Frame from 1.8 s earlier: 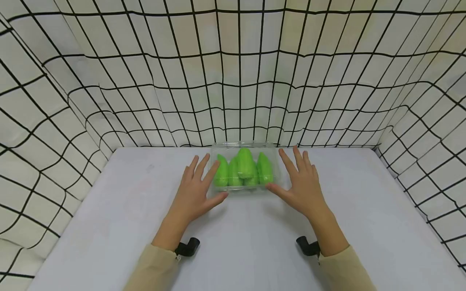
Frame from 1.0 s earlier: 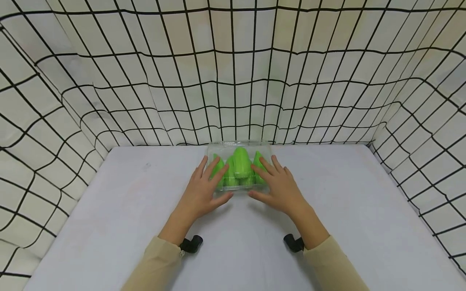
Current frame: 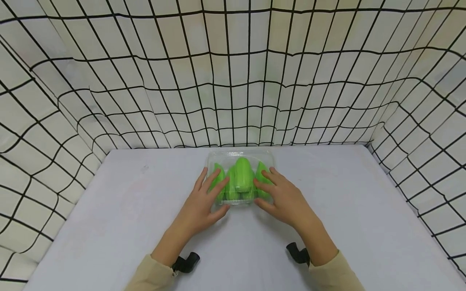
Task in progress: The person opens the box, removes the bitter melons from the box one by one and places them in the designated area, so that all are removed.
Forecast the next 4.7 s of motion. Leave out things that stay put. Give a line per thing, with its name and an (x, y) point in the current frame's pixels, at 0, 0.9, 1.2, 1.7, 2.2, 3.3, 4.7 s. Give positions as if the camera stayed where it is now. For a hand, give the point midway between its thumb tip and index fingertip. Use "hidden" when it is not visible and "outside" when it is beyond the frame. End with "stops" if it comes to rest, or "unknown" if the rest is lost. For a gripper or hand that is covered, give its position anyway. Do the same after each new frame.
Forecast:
clear plastic clamshell box: (242, 179) (244, 189) stops
green bitter melon: (243, 175) (246, 183) stops
green bitter melon: (263, 179) (266, 192) stops
left hand: (220, 191) (226, 202) (241, 225) (244, 226) (237, 216) (210, 210) (201, 187)
right hand: (245, 191) (248, 199) (240, 195) (238, 195) (237, 196) (239, 197) (241, 199)

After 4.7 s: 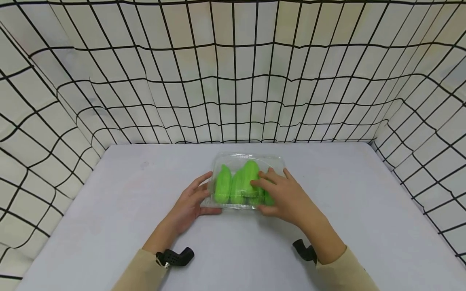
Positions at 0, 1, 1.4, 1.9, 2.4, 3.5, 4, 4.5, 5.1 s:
green bitter melon: (269, 189) (270, 183) (272, 183) (272, 181) (273, 180) (272, 185) (278, 190) stops
left hand: (204, 183) (203, 185) (205, 184) (205, 184) (214, 188) (210, 183) (207, 183) (210, 191) (211, 188)
right hand: (245, 195) (248, 189) (253, 188) (257, 188) (252, 187) (263, 184) (264, 171) (276, 153) (283, 149)

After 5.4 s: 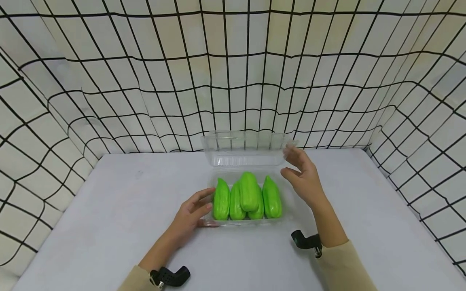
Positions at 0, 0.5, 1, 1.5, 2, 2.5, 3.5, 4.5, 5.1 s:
right hand: (276, 157) (273, 159) (269, 161) (268, 165) (264, 168) (253, 169) (238, 185) (237, 189) (240, 184)

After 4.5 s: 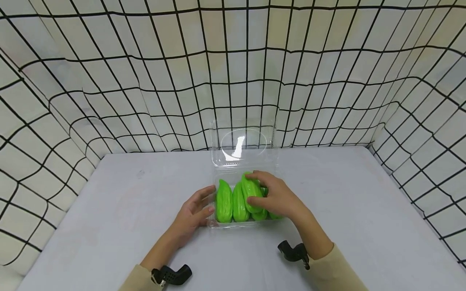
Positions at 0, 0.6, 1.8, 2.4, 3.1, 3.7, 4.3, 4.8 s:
green bitter melon: (252, 192) (255, 187) (283, 160) (291, 156) (293, 159) (291, 161) stops
right hand: (238, 188) (241, 183) (271, 154) (280, 149) (282, 152) (280, 154) (281, 153) (288, 150)

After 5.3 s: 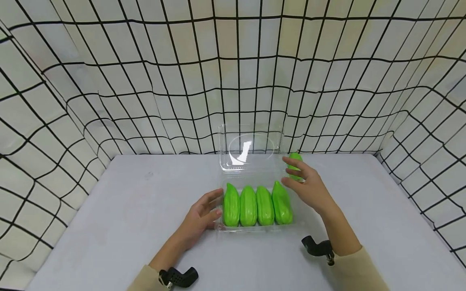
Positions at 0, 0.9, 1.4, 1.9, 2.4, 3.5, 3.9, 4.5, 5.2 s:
green bitter melon: (282, 204) (282, 204) (282, 207) (281, 206) (281, 207) (270, 188) (269, 187) (268, 186) (272, 184)
right hand: (273, 168) (254, 185) (257, 184) (258, 188) (260, 195) (256, 179) (254, 183) (253, 185) (257, 182)

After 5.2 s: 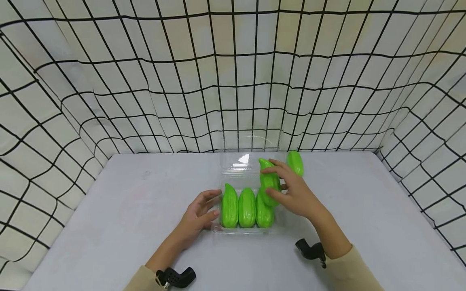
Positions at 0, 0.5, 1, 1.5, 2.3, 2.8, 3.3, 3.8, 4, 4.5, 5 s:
green bitter melon: (270, 183) (279, 178) (287, 173) (297, 169) (307, 167) (312, 168) (318, 169) (319, 160) stops
right hand: (254, 181) (265, 175) (273, 170) (285, 164) (294, 163) (299, 164) (307, 162) (307, 154) stops

